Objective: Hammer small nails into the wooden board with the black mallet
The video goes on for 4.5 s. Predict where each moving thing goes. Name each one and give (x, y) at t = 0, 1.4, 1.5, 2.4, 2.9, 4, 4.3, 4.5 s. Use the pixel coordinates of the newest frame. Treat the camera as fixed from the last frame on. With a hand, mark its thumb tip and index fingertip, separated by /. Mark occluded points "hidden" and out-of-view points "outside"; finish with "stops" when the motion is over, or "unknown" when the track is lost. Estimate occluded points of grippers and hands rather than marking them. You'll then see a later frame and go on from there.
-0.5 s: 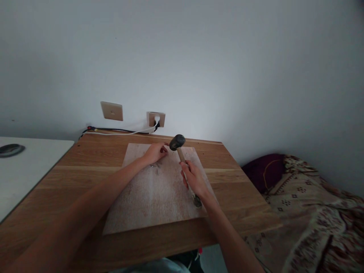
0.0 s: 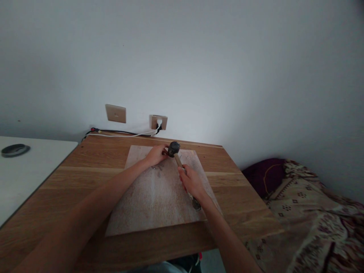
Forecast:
left hand: (167, 156)/(171, 148) (161, 153)/(164, 153) (162, 155)/(165, 155) (162, 156)/(166, 148) (159, 156)/(164, 149) (157, 153)/(159, 154) stops
right hand: (179, 167)/(179, 172) (183, 169)/(183, 175) (183, 169)/(183, 175) (173, 165)/(172, 170) stops

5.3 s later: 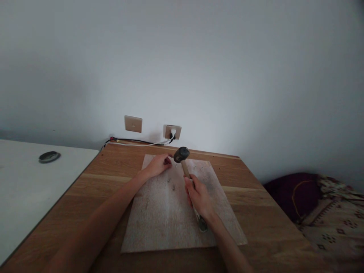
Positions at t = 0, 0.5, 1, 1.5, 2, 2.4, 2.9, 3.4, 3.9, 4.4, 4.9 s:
black mallet with wooden handle: (188, 180) (190, 176) (193, 179) (194, 186) (194, 187) (192, 185) (182, 180) (182, 179) (181, 179) (192, 181) (194, 183)
small metal nail: hidden hidden hidden (172, 176) (166, 160) (167, 162) (166, 162) (166, 162) (166, 162) hidden hidden
small metal nail: (173, 187) (173, 187) (173, 187) (173, 187) (173, 187) (173, 187) (173, 187) (173, 187) (173, 187) (173, 187) (177, 172)
left hand: (170, 166)/(173, 158) (170, 166)/(173, 158) (168, 166)/(171, 159) (166, 181)/(169, 182) (165, 163)/(166, 162) (167, 165)/(167, 165) (166, 165)/(167, 161) (166, 165)/(168, 158) (166, 165)/(168, 158) (167, 178)/(172, 174) (171, 174)/(174, 177)
right hand: (185, 178)/(182, 182) (186, 175)/(184, 179) (191, 178)/(188, 180) (192, 185)/(187, 187) (192, 185)/(187, 187) (190, 184)/(187, 190) (177, 177)/(176, 184) (177, 176)/(177, 184) (177, 177)/(176, 183) (190, 178)/(186, 184) (192, 180)/(189, 187)

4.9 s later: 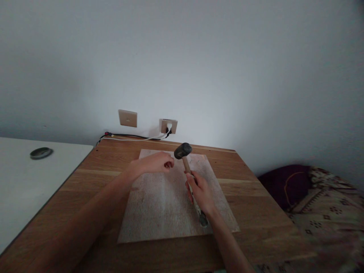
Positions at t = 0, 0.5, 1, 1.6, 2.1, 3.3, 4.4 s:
black mallet with wooden handle: (189, 176) (184, 176) (180, 178) (171, 173) (170, 173) (202, 193) (202, 193)
pale wooden board: (174, 187) (174, 187) (174, 187) (174, 187) (174, 187) (174, 192) (213, 188)
small metal nail: (172, 165) (156, 155) (158, 157) (156, 156) (155, 156) (157, 159) (157, 159)
left hand: (166, 168)/(170, 170) (155, 157)/(156, 159) (156, 159)/(159, 159) (157, 160)/(160, 151) (157, 160)/(160, 152) (141, 180)/(150, 154) (189, 170)/(185, 166)
right hand: (187, 173)/(184, 179) (181, 174)/(179, 181) (176, 175)/(176, 182) (164, 170)/(164, 176) (164, 171)/(164, 177) (208, 218)/(203, 201) (270, 231)/(254, 218)

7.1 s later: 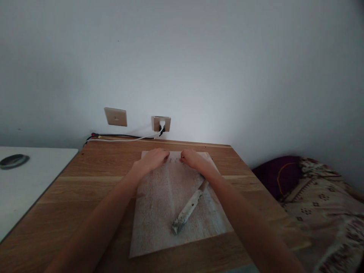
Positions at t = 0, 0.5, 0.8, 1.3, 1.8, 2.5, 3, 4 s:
pale wooden board: (181, 193) (181, 193) (181, 193) (181, 193) (181, 193) (182, 192) (182, 187) (121, 188)
left hand: (164, 159)/(166, 161) (163, 157)/(167, 159) (162, 156)/(164, 159) (162, 160)/(165, 163) (170, 165)/(173, 164) (179, 162)/(186, 162) (155, 247)/(161, 221) (42, 255)/(75, 231)
right hand: (179, 161)/(181, 158) (177, 158)/(174, 159) (171, 158)/(170, 160) (172, 157)/(169, 160) (183, 162)/(180, 163) (231, 199)/(229, 190) (232, 213)/(231, 202) (172, 225)/(170, 209)

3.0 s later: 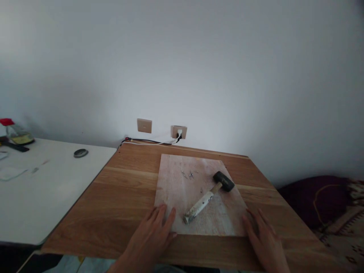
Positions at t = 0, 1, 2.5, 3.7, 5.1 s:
black mallet with wooden handle: (210, 195) (210, 195) (246, 218) (241, 210) (234, 194)
pale wooden board: (195, 189) (146, 180) (190, 198) stops
small metal nail: hidden hidden (189, 166) (220, 170) (215, 169)
left hand: (169, 232)/(175, 212) (97, 214)/(114, 206) (184, 167)/(186, 169) (215, 172)/(220, 171) (215, 173)/(219, 167)
right hand: (244, 220)/(244, 211) (185, 216)/(183, 203) (244, 220)/(243, 207) (238, 210)/(237, 196) (227, 186)/(225, 186)

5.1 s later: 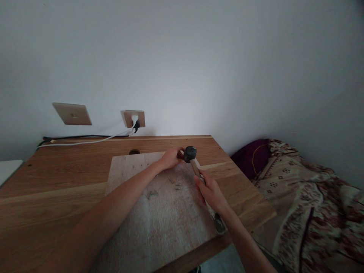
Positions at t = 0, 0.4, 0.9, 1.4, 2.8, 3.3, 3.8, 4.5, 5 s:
black mallet with wooden handle: (201, 180) (203, 185) (201, 187) (203, 186) (196, 184) (200, 191) (200, 191) (191, 183) (186, 183)
small metal nail: hidden hidden (180, 182) (178, 156) (175, 160) (175, 160) (175, 160) hidden hidden
left hand: (183, 162)/(186, 154) (181, 163)/(186, 152) (175, 177)/(176, 181) (176, 160)/(179, 158) (169, 162)/(176, 153) (163, 166)/(168, 167) (166, 161)/(169, 164) (168, 162)/(172, 157) (156, 166)/(160, 163)
right hand: (194, 176)/(192, 175) (196, 178)/(197, 183) (194, 179)/(196, 185) (195, 179)/(196, 185) (190, 179)/(189, 184) (194, 184)/(195, 194) (194, 184)/(195, 195) (185, 178)/(186, 185) (180, 179)/(180, 184)

